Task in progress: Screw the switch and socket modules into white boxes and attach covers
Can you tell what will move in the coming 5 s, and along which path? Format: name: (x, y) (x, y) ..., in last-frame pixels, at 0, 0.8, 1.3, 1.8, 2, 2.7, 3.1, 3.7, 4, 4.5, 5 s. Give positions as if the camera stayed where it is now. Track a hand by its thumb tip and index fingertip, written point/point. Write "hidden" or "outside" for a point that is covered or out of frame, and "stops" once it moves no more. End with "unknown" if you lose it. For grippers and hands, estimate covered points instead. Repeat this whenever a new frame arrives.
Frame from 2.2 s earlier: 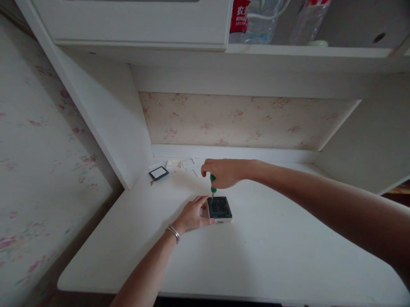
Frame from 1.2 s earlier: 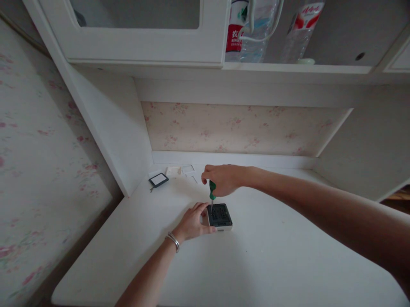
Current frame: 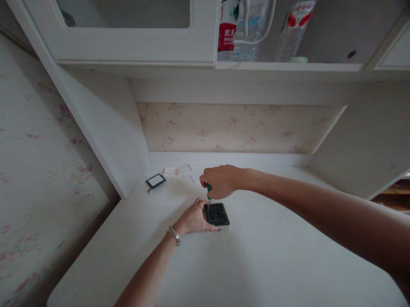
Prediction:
green-handled screwdriver: (209, 194) (209, 195) (210, 193) (213, 189) (222, 173) (241, 198) stops
black socket module: (217, 214) (216, 214) (215, 212) (213, 209) (211, 207) (209, 202) (210, 203) (212, 202) (215, 204) stops
right hand: (210, 195)/(206, 188) (207, 191)/(204, 188) (210, 193)/(206, 188) (215, 182)/(211, 184) (231, 164)/(229, 167) (247, 204)/(245, 200) (244, 207)/(243, 200) (230, 200)/(226, 198) (226, 201)/(216, 201) (227, 204)/(220, 199) (225, 207)/(220, 206)

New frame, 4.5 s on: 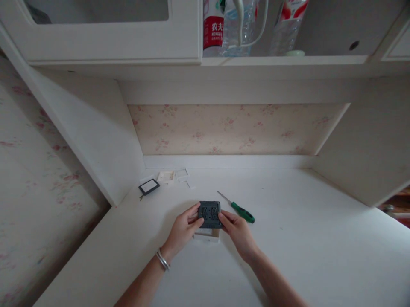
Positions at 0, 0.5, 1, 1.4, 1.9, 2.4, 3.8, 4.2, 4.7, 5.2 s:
black socket module: (209, 214) (209, 215) (208, 217) (209, 216) (209, 215) (209, 216) (208, 215) (202, 208) (198, 206) (201, 205)
left hand: (205, 219)/(202, 203) (201, 216)/(203, 213) (203, 218)/(201, 210) (202, 218)/(200, 213) (202, 217)/(198, 214) (202, 218)/(202, 214) (203, 218)/(204, 222) (197, 212)/(198, 215) (191, 208)/(194, 209) (192, 207)/(194, 207)
right hand: (221, 214)/(214, 208) (218, 217)/(215, 216) (218, 219)/(215, 217) (220, 219)/(216, 217) (220, 218)/(217, 216) (220, 218)/(216, 216) (220, 216)/(216, 215) (214, 209)/(209, 208) (210, 207)/(205, 207) (208, 202)/(207, 202)

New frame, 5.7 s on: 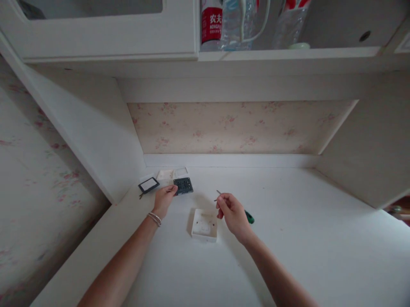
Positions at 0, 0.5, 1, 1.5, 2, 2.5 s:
white mounting box: (205, 225) (205, 225) (205, 225) (205, 225) (203, 222) (203, 175)
small metal screw: (217, 199) (217, 208) (207, 201) (181, 196) hidden hidden
small metal screw: hidden hidden (168, 191) (173, 197) stops
left hand: (179, 187)/(178, 186) (177, 182)/(176, 182) (171, 192)/(172, 191) (171, 199)/(173, 194) (174, 200)/(175, 197) (172, 200)/(176, 198)
right hand: (220, 198)/(218, 202) (220, 210)/(220, 212) (208, 204)/(207, 206) (184, 198)/(181, 197) (214, 239)/(216, 240) (204, 183)/(206, 182)

